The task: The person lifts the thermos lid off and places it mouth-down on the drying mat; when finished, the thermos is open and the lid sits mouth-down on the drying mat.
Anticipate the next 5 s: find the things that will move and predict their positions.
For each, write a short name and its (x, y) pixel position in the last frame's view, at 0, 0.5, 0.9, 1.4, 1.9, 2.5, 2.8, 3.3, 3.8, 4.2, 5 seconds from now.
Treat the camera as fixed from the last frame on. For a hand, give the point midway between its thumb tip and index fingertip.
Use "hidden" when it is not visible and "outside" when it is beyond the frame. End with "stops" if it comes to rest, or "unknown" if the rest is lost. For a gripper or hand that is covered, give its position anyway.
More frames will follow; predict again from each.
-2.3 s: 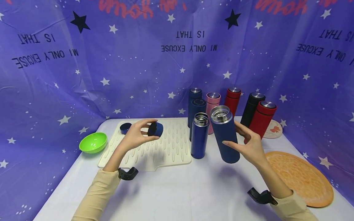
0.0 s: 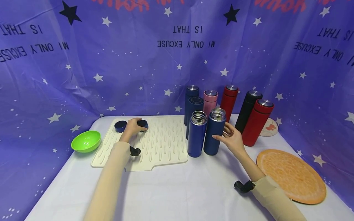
red thermos lid with steel top: (264, 106) (264, 106) (264, 106) (264, 106) (264, 106) (264, 106) (264, 106) (264, 106) (264, 106) (262, 104) (262, 92)
left hand: (142, 123) (142, 124) (140, 124) (143, 128) (149, 140) (145, 150) stops
right hand: (217, 128) (218, 130) (222, 130) (234, 127) (248, 127) (263, 125) (265, 123) (262, 120) (260, 119) (259, 118) (259, 110)

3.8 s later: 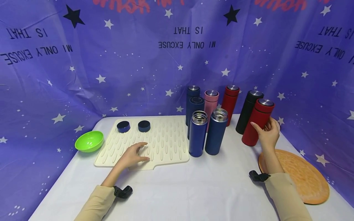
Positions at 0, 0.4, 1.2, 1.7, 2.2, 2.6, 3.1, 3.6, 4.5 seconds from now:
red thermos body: (256, 125) (256, 125) (256, 120) (252, 124) (239, 131) (228, 135) (216, 138) (209, 147) (206, 156)
red thermos lid with steel top: (265, 105) (262, 103) (262, 91) (254, 93) (235, 101) (217, 113) (197, 130) (185, 142) (178, 153)
left hand: (146, 152) (147, 152) (146, 152) (147, 153) (147, 149) (149, 140) (164, 136) (179, 145) (181, 156)
right hand: (261, 119) (260, 117) (259, 110) (254, 113) (239, 121) (228, 130) (212, 139) (201, 148) (197, 157)

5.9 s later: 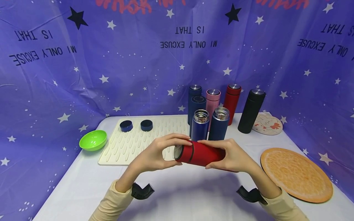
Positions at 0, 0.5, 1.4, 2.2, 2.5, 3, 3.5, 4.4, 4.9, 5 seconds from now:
red thermos lid with steel top: (184, 152) (181, 148) (184, 150) (183, 151) (183, 150) (182, 147) (183, 150) (185, 150) (181, 144) (179, 143)
left hand: (185, 155) (183, 150) (185, 153) (186, 153) (185, 153) (185, 148) (185, 152) (185, 152) (183, 145) (182, 144)

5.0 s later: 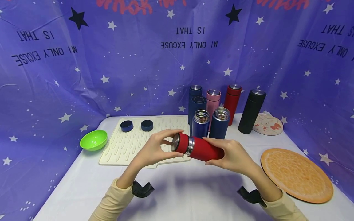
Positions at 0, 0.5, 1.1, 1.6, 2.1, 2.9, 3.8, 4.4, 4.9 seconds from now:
red thermos body: (209, 151) (209, 149) (215, 148) (222, 140) (232, 139) (247, 135) (255, 131) stops
red thermos lid with steel top: (180, 143) (176, 139) (172, 136) (164, 130) (163, 125) (164, 122) (164, 123) stops
left hand: (183, 144) (178, 140) (174, 136) (167, 130) (165, 125) (166, 122) (164, 123) (165, 124) (163, 121)
right hand: (204, 153) (205, 151) (212, 146) (223, 136) (236, 133) (252, 128) (260, 125) stops

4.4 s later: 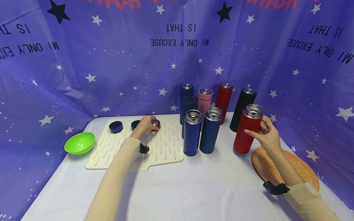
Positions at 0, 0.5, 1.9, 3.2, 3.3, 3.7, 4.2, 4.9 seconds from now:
red thermos body: (248, 130) (249, 128) (259, 125) (260, 128) stops
left hand: (156, 124) (154, 121) (146, 139) (143, 148) (142, 149) (143, 152) (140, 153) (134, 154)
right hand: (252, 124) (252, 122) (265, 119) (265, 96) (261, 95) (252, 89) (245, 84) (245, 87)

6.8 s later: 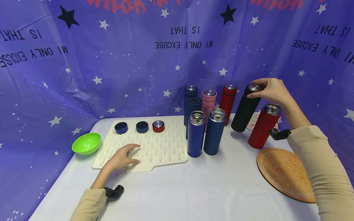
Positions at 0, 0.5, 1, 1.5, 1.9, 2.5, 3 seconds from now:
black thermos: (247, 108) (253, 111) (256, 123) (243, 143) (225, 153) (209, 158) (209, 158)
right hand: (249, 89) (258, 89) (264, 103) (251, 125) (232, 135) (209, 141) (210, 138)

